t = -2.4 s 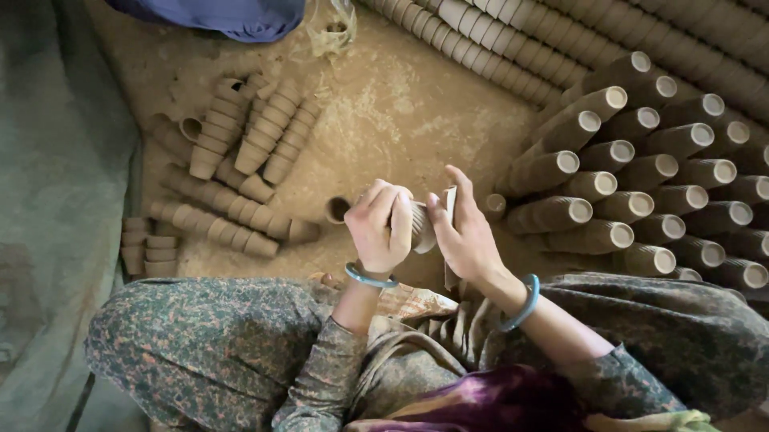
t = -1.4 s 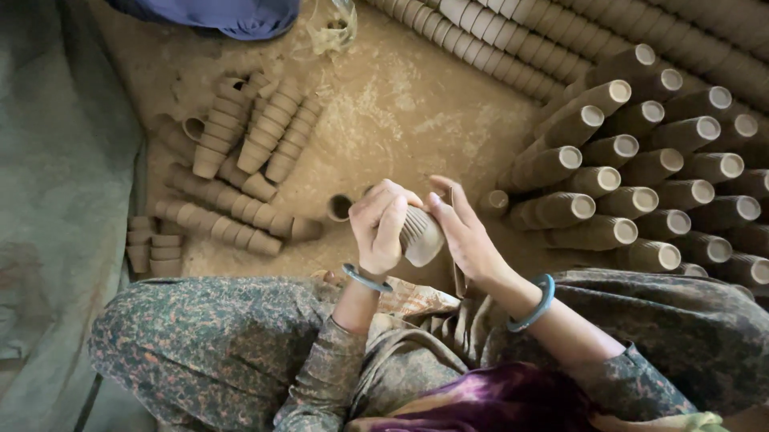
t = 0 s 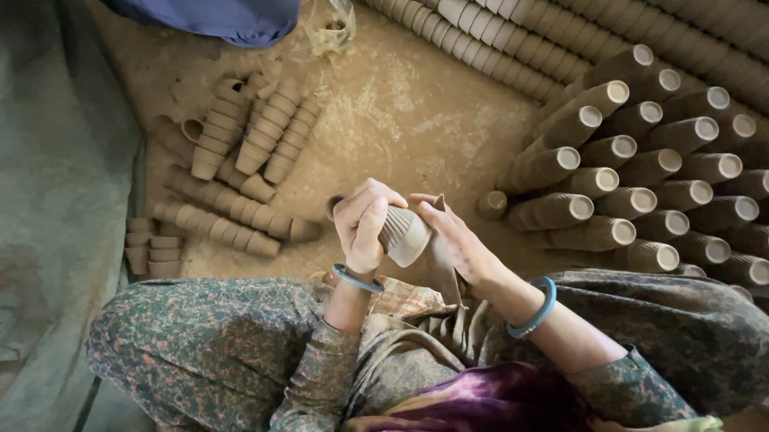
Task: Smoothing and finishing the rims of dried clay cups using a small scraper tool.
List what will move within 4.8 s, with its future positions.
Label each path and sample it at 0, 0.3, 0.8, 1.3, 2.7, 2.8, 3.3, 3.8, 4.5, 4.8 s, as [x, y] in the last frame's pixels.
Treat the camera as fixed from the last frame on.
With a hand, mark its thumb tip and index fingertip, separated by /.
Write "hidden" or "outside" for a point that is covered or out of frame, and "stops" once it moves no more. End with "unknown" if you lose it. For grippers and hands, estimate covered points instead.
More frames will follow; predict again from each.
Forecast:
worn sandpaper sheet: [442, 246] [448, 250] [434, 228] [440, 232] [484, 216] [519, 167] [601, 133] [622, 145] [580, 153] [525, 162]
ribbed clay cup: [402, 234] [416, 223] [399, 210] [401, 219] [403, 217] [412, 200] [494, 180] [502, 190] [478, 211] [478, 211]
left hand: [380, 202]/[397, 204] [418, 195]/[418, 197] [388, 183]/[397, 205] [392, 189]/[398, 208] [372, 183]/[403, 192] [379, 177]/[406, 182] [485, 196]/[485, 165] [488, 208]/[486, 176] [391, 199]/[395, 179] [303, 213]/[291, 185]
right hand: [430, 208]/[411, 199] [440, 195]/[429, 176] [411, 230]/[427, 170] [420, 229]/[430, 171] [470, 186]/[454, 167] [504, 173]/[498, 138] [566, 148]/[590, 79] [572, 160]/[607, 73] [532, 171]/[553, 92] [493, 182]/[502, 106]

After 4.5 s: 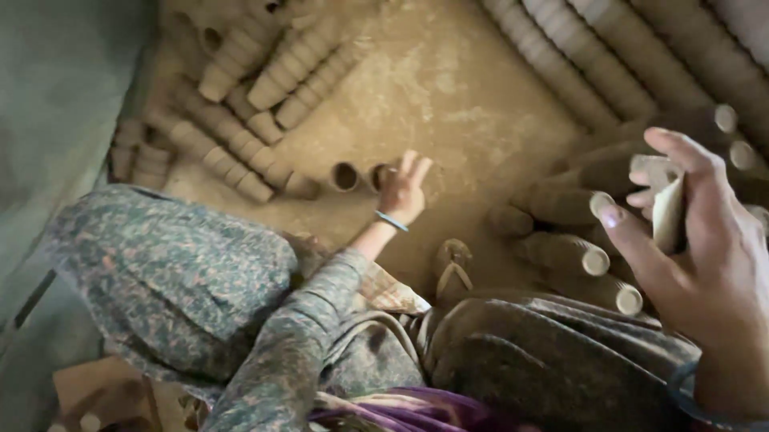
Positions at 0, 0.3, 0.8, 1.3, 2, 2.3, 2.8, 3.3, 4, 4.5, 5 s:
worn sandpaper sheet: [667, 210] [599, 198] [599, 200] [641, 187] [533, 164] [487, 183] [439, 221] [467, 254] [455, 217] [475, 206] [468, 210]
ribbed clay cup: [344, 178] [344, 178] [344, 178] [351, 172] [371, 163] [414, 179] [424, 223] [439, 230] [441, 201] [428, 212] [439, 209]
left hand: [414, 182]/[426, 163] [320, 166]/[317, 133] [349, 185]/[353, 141] [366, 188]/[351, 157] [381, 158]/[386, 129] [393, 155]/[435, 148] [455, 213]/[471, 198] [425, 176]/[450, 191] [438, 182]/[447, 176] [433, 175]/[437, 176] [436, 170]/[435, 185]
right hand: [604, 210]/[664, 135] [553, 207]/[597, 130] [551, 206]/[594, 137] [589, 191]/[641, 132] [505, 162]/[520, 118] [450, 200]/[485, 122] [410, 228]/[420, 168] [451, 192]/[451, 167] [426, 218]/[453, 158] [453, 180]/[459, 158] [434, 210]/[460, 155]

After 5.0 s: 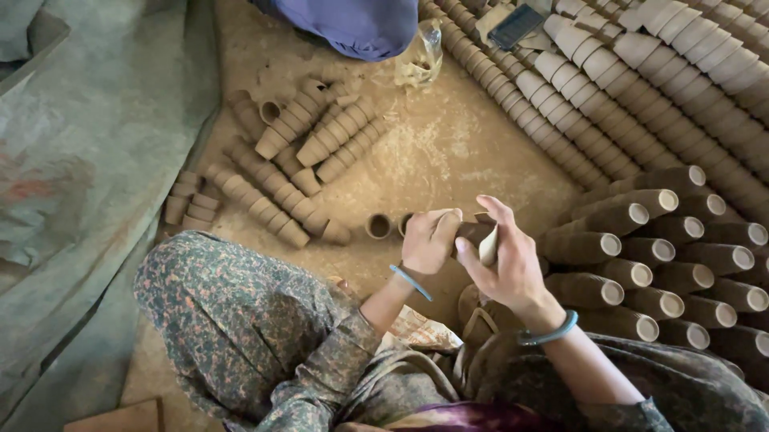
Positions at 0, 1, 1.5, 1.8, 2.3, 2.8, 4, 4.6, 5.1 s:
worn sandpaper sheet: [489, 245] [493, 253] [480, 243] [475, 259] [489, 239] [475, 257] [489, 237] [478, 247] [492, 227]
ribbed clay cup: [471, 238] [475, 244] [464, 236] [462, 245] [469, 245] [459, 241] [469, 240] [460, 235] [470, 259]
left hand: [457, 214]/[455, 227] [463, 219]/[460, 230] [456, 224]/[459, 222] [455, 236]/[462, 223] [455, 218]/[449, 233] [454, 232]/[458, 222] [456, 218]/[459, 232] [455, 217]/[468, 221] [467, 230]/[477, 225]
right hand: [459, 245]/[481, 199] [465, 248]/[484, 210] [459, 240]/[480, 203] [450, 259]/[474, 212] [463, 239]/[472, 212] [449, 258]/[472, 211] [462, 239]/[480, 204] [454, 244]/[490, 183] [464, 224]/[486, 190]

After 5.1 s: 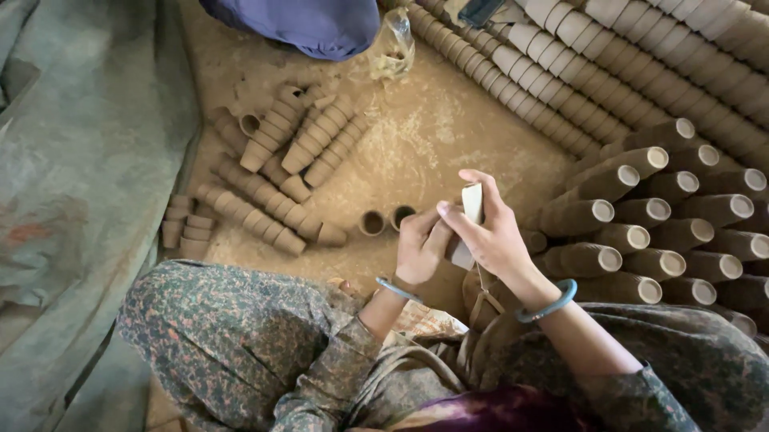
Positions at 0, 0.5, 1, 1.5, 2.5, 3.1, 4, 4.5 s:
worn sandpaper sheet: [472, 209] [440, 256] [468, 215] [474, 213] [456, 235] [469, 226] [491, 218] [460, 245]
ribbed clay cup: [458, 244] [427, 248] [458, 254] [458, 256] [443, 229] [450, 250] [450, 244] [444, 233]
left hand: [450, 216]/[460, 209] [453, 237]/[464, 212] [451, 223]/[464, 226] [452, 223]/[467, 230] [435, 213]/[444, 226] [439, 218]/[455, 223] [437, 212]/[441, 228] [433, 210]/[443, 219]
right hand: [443, 210]/[462, 173] [419, 263]/[429, 196] [440, 226]/[460, 176] [441, 225]/[464, 173] [433, 240]/[454, 180] [445, 226]/[456, 181] [462, 212]/[478, 174] [433, 246]/[459, 180]

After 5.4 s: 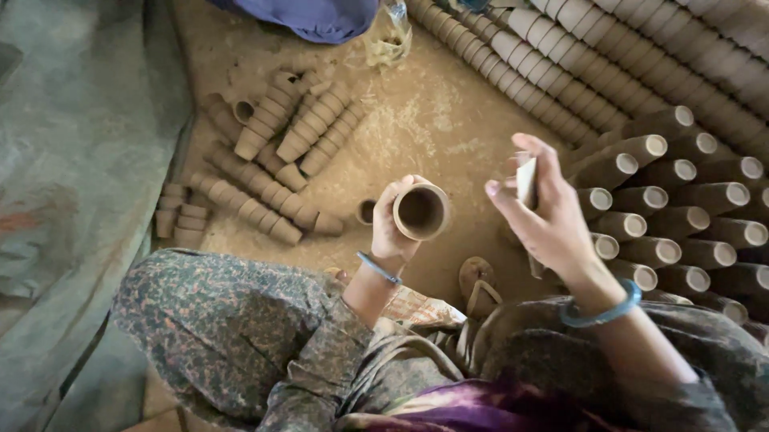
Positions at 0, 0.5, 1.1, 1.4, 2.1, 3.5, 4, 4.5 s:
worn sandpaper sheet: [527, 194] [673, 168] [686, 192] [684, 195] [673, 203] [547, 198] [508, 202] [470, 269]
ribbed clay cup: [421, 210] [504, 208] [548, 210] [542, 213] [520, 216] [539, 236] stops
ribbed clay cup: [367, 211] [367, 211] [367, 211] [367, 211] [367, 211] [360, 217] [385, 185] hidden
left hand: [402, 178]/[423, 187] [492, 222]/[489, 194] [519, 227]/[547, 217] [514, 229]/[531, 202] [510, 238]/[495, 202] [367, 233]/[362, 222] [371, 173]/[370, 163] [429, 226]/[465, 205]
right hand: [494, 188]/[520, 140] [621, 173]/[675, 111] [621, 199]/[697, 104] [615, 202]/[696, 107] [602, 211]/[682, 115] [515, 208]/[550, 132] [475, 221]/[502, 143] [417, 303]/[403, 240]

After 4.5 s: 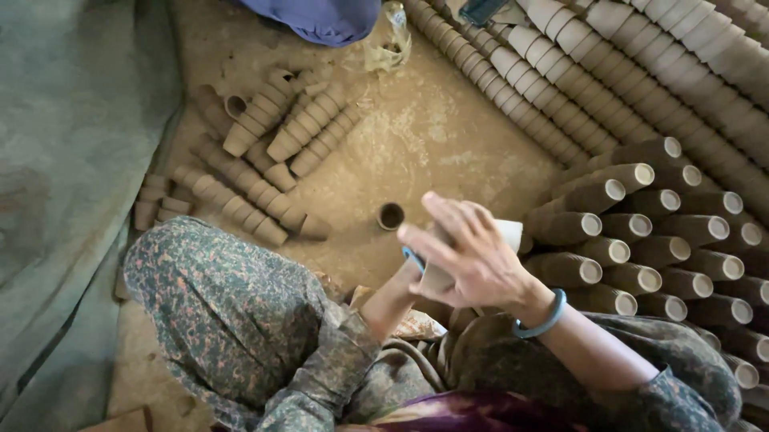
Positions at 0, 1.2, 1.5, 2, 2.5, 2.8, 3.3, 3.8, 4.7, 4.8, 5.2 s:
worn sandpaper sheet: [463, 258] [464, 229] [487, 243] [497, 245] [701, 199] [720, 209] [718, 217] [684, 212] [626, 205] [624, 204] [571, 209]
ribbed clay cup: hidden [488, 276] [524, 247] [491, 192] [566, 199] [565, 217] [548, 224] [546, 232] [530, 239] stops
ribbed clay cup: [390, 216] [390, 216] [390, 216] [390, 216] [390, 216] [390, 216] [390, 216] [390, 216] [387, 208] [381, 203] [420, 189]
left hand: [423, 223]/[457, 206] [453, 237]/[468, 225] [453, 213]/[468, 213] [425, 173]/[430, 173] [497, 219]/[492, 192] [517, 242]/[525, 215] [514, 238]/[525, 229] [529, 254]/[525, 225] [397, 218]/[379, 197] [395, 212]/[374, 194] [405, 190]/[405, 172]
right hand: [411, 289]/[405, 227] [433, 234]/[444, 177] [503, 193]/[469, 182] [524, 193]/[493, 171] outside/[733, 112] outside/[742, 125] outside/[744, 126] [765, 204]/[709, 124] [674, 170]/[652, 119] [671, 169]/[652, 121] [567, 180]/[588, 136]

